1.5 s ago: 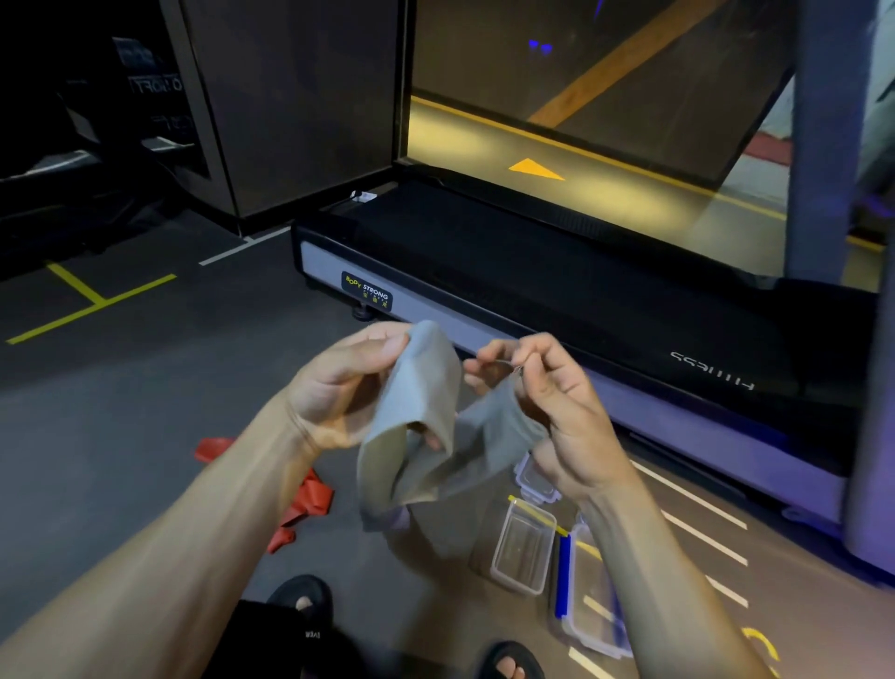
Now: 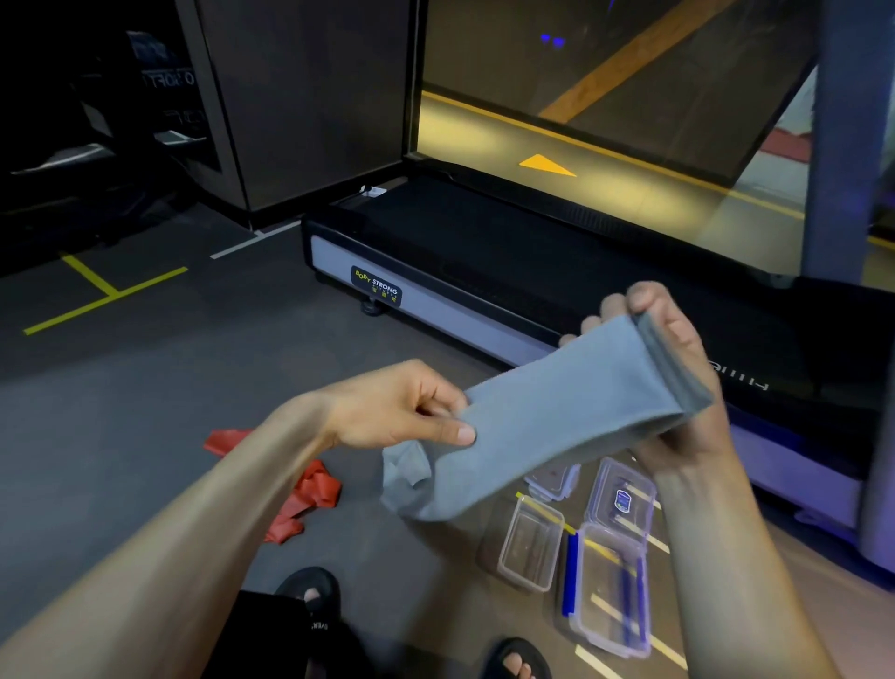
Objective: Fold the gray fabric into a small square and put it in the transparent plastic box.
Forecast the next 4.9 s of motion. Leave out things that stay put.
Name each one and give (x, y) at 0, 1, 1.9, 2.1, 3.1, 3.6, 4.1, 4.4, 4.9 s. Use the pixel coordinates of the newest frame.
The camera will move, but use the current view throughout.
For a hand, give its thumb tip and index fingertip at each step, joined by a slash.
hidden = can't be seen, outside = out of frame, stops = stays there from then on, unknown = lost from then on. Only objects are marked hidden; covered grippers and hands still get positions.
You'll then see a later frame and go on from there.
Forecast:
gray fabric band: (552, 413) (499, 388) (454, 469) (460, 468) (564, 413) (462, 394) (455, 453) (445, 472) (536, 425)
left hand: (480, 435)/(452, 448) (430, 351)/(467, 370) (475, 414)/(460, 434) (483, 414)/(458, 435) (481, 409)/(457, 434) (448, 345)/(473, 366) (475, 406)/(449, 436) (455, 417)/(449, 449) (467, 446)/(470, 449)
right hand: (632, 302)/(625, 317) (576, 348)/(570, 364) (486, 387)/(475, 389) (482, 401)/(476, 405) (639, 319)/(632, 334) (541, 383)/(534, 393) (503, 372)/(491, 381) (479, 400)/(469, 404) (591, 325)/(582, 342)

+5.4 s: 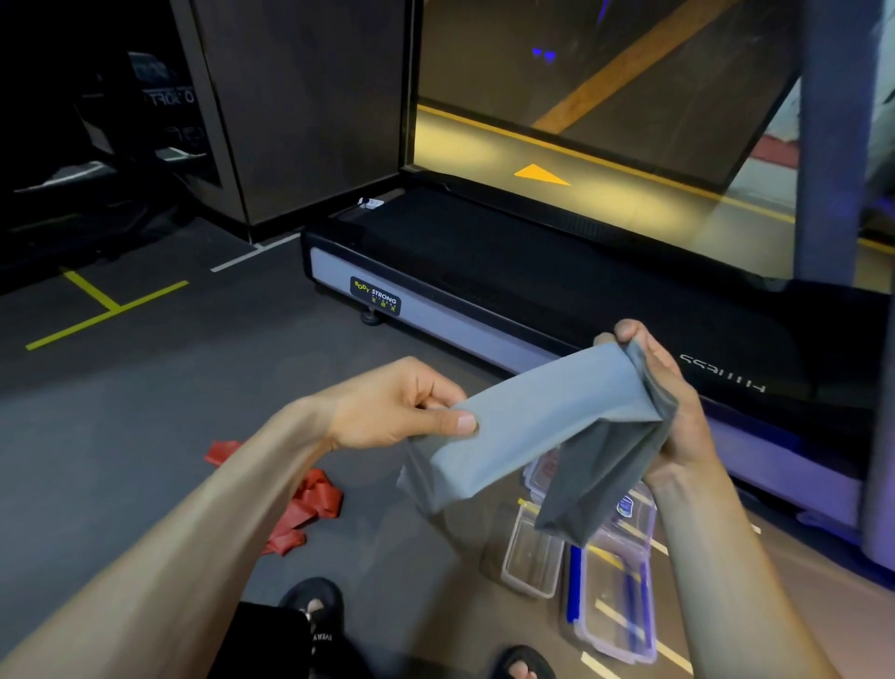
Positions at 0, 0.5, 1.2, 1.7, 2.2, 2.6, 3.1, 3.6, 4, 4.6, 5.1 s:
gray fabric band: (548, 413) (548, 410) (456, 413) (460, 459) (464, 476) (572, 407) (576, 402) (455, 382) (449, 458) (481, 459) (538, 407)
left hand: (482, 418)/(475, 437) (474, 421)/(448, 439) (455, 355)/(484, 381) (492, 407)/(473, 437) (487, 426)/(472, 449) (492, 424)/(480, 434) (492, 419)/(462, 438) (444, 354)/(450, 367) (468, 415)/(468, 439) (480, 445)/(466, 464) (492, 425)/(467, 443)
right hand: (631, 330)/(615, 340) (625, 337)/(611, 350) (537, 378)/(527, 388) (500, 386)/(489, 392) (491, 406)/(489, 412) (617, 313)/(628, 332) (626, 327)/(625, 339) (536, 359)/(532, 367) (485, 370)/(476, 380) (512, 373)/(510, 385) (608, 332)/(600, 347)

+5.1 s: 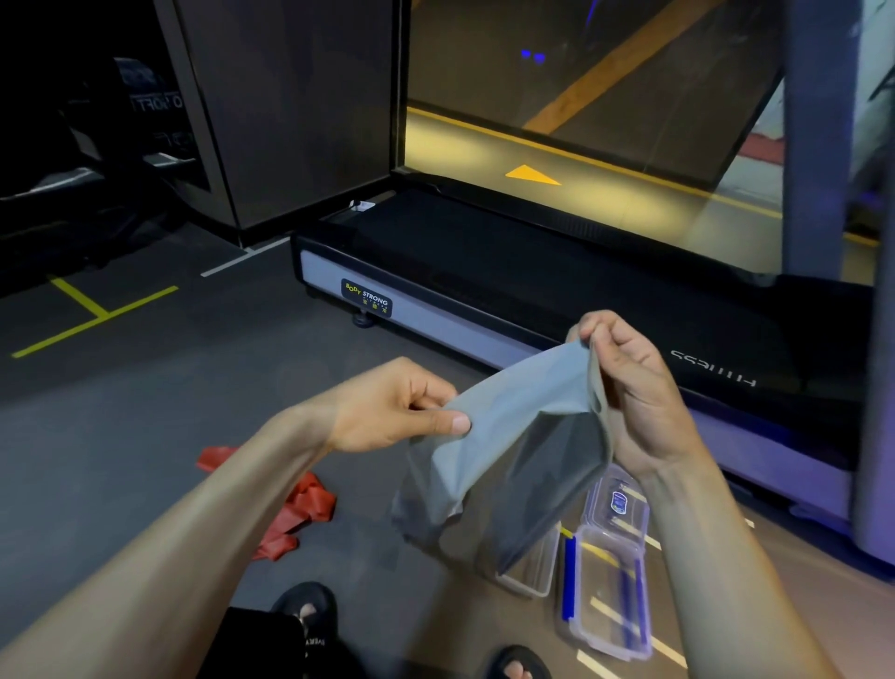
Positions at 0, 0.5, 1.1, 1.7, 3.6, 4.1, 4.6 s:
gray fabric band: (520, 403) (454, 423) (434, 465) (469, 437) (437, 412) (418, 465) (422, 474)
left hand: (475, 422)/(452, 441) (429, 364)/(453, 387) (456, 417)/(433, 448) (462, 439)/(448, 457) (415, 360)/(427, 376) (430, 410)/(432, 421) (451, 419)/(443, 434)
right hand: (588, 326)/(581, 342) (512, 389)/(507, 398) (450, 381)/(441, 387) (520, 344)/(516, 355) (501, 386)/(495, 395) (502, 360)/(492, 365) (442, 389)/(432, 398)

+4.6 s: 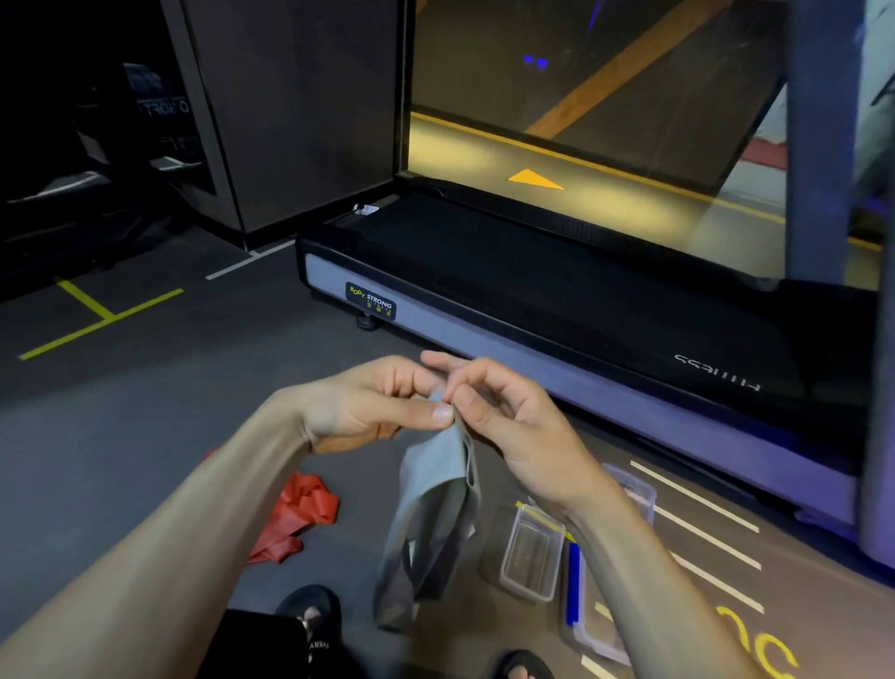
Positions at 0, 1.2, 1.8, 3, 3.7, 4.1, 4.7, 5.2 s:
gray fabric band: (431, 476) (514, 402) (514, 405) (458, 429) (435, 478) (467, 473) (520, 428) (526, 428)
left hand: (460, 422)/(451, 437) (469, 432)/(451, 446) (466, 426)/(448, 438) (442, 371)/(453, 392) (467, 417)/(434, 437) (451, 458)/(446, 473) (471, 443)/(442, 446) (455, 426)/(446, 433)
right hand: (451, 392)/(441, 400) (580, 335)/(573, 342) (585, 341)/(574, 349) (507, 392)/(503, 398) (453, 389)/(446, 391) (498, 365)/(496, 375) (591, 324)/(582, 335) (600, 328)/(594, 339)

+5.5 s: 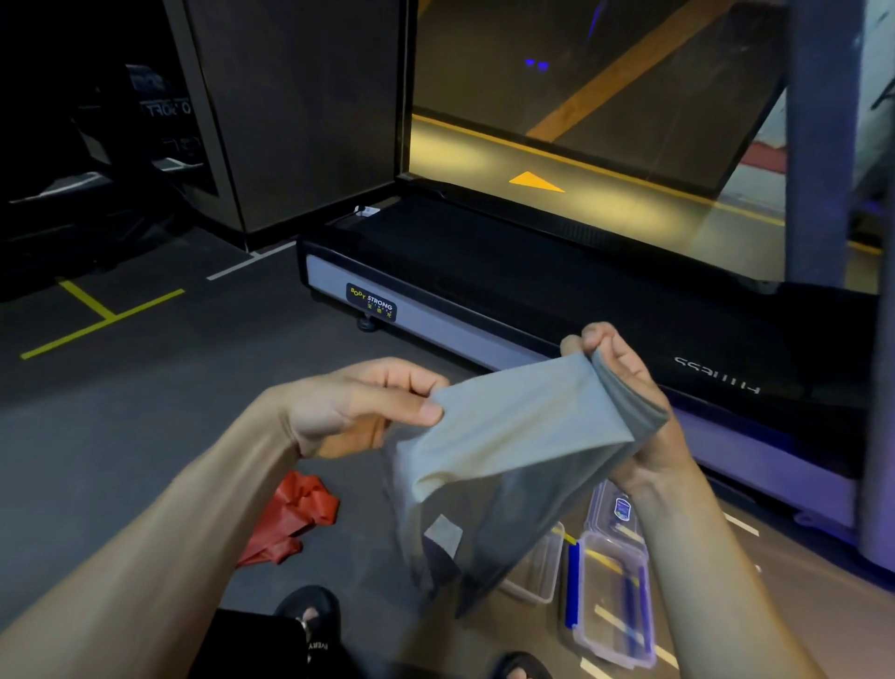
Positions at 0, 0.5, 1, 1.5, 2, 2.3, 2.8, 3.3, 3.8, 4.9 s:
gray fabric band: (517, 424) (529, 421) (527, 421) (484, 417) (440, 450) (425, 463) (443, 483) (469, 449) (472, 447) (416, 475)
left hand: (446, 423)/(452, 433) (457, 435)/(431, 440) (458, 425)/(444, 433) (434, 384)/(430, 399) (449, 381)/(474, 398) (455, 404)/(448, 426) (442, 457)/(443, 462) (442, 438)/(431, 447) (442, 429)/(426, 447) (427, 429)/(399, 449)
right hand: (596, 339)/(583, 349) (612, 334)/(605, 346) (610, 337)/(605, 346) (565, 358)/(565, 371) (515, 348)/(506, 359) (461, 378)/(450, 384) (472, 400)/(468, 409) (533, 362)/(526, 372) (537, 376)/(532, 383) (437, 390)/(435, 400)

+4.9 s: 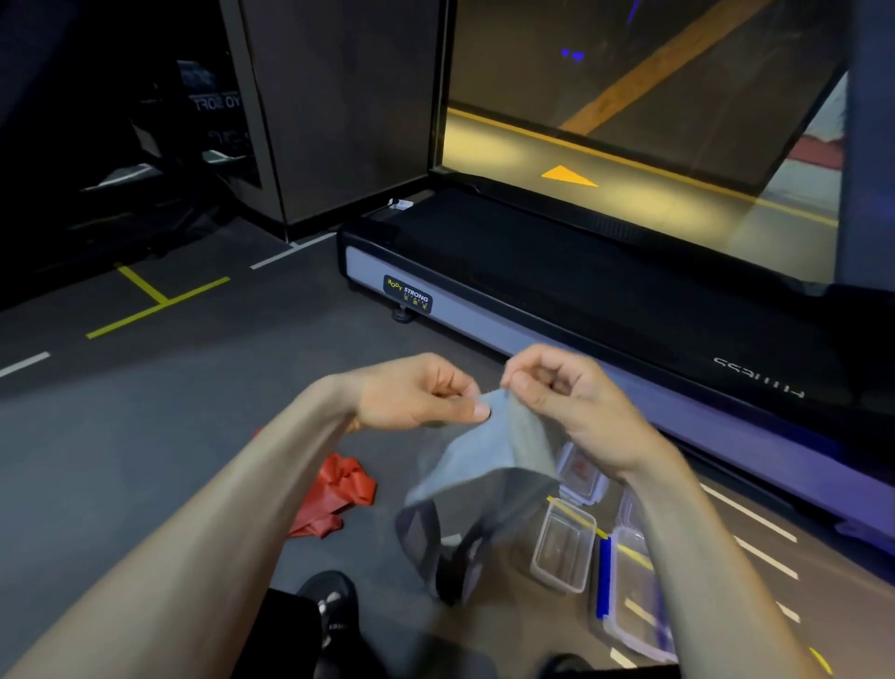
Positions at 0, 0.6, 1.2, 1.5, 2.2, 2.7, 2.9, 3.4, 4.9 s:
gray fabric band: (482, 455) (545, 400) (543, 403) (517, 398) (471, 444) (492, 460) (522, 429) (550, 410) (487, 455)
left hand: (493, 413)/(464, 431) (494, 408)/(481, 411) (495, 400)/(481, 408) (479, 377)/(461, 391) (489, 377)/(507, 394) (500, 404)/(493, 419) (500, 420)/(472, 432) (507, 418)/(486, 418) (515, 399)/(503, 417)
right hand: (504, 377)/(502, 386) (619, 313)/(607, 331) (620, 324)/(609, 337) (592, 342)/(585, 359) (499, 357)/(491, 369) (510, 374)/(506, 385) (571, 323)/(568, 339) (599, 324)/(595, 339) (512, 364)/(504, 374)

